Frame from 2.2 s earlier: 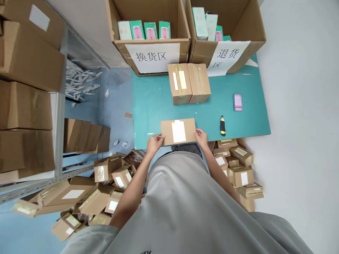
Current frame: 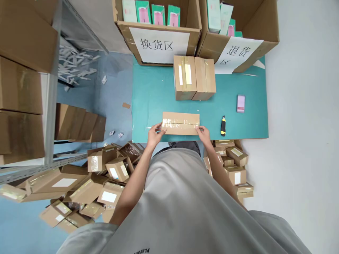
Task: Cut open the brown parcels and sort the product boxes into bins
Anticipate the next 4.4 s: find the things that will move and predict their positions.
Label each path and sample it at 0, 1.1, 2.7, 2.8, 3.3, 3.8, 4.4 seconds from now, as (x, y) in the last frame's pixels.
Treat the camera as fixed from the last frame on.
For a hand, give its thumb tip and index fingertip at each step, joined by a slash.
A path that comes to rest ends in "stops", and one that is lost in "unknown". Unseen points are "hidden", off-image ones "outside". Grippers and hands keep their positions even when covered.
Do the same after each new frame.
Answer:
brown taped cardboard parcel: (181, 123) (185, 123) (177, 123) (177, 123) (181, 121) (190, 126) hidden
yellow and black utility knife: (223, 126) (223, 126) (223, 126) (223, 126) (207, 123) (212, 119) (183, 127)
left hand: (166, 129)/(163, 123) (171, 129)/(170, 121) (189, 89)/(179, 82) (169, 95)/(160, 91) (165, 113)/(159, 109) (182, 131)/(177, 118) unknown

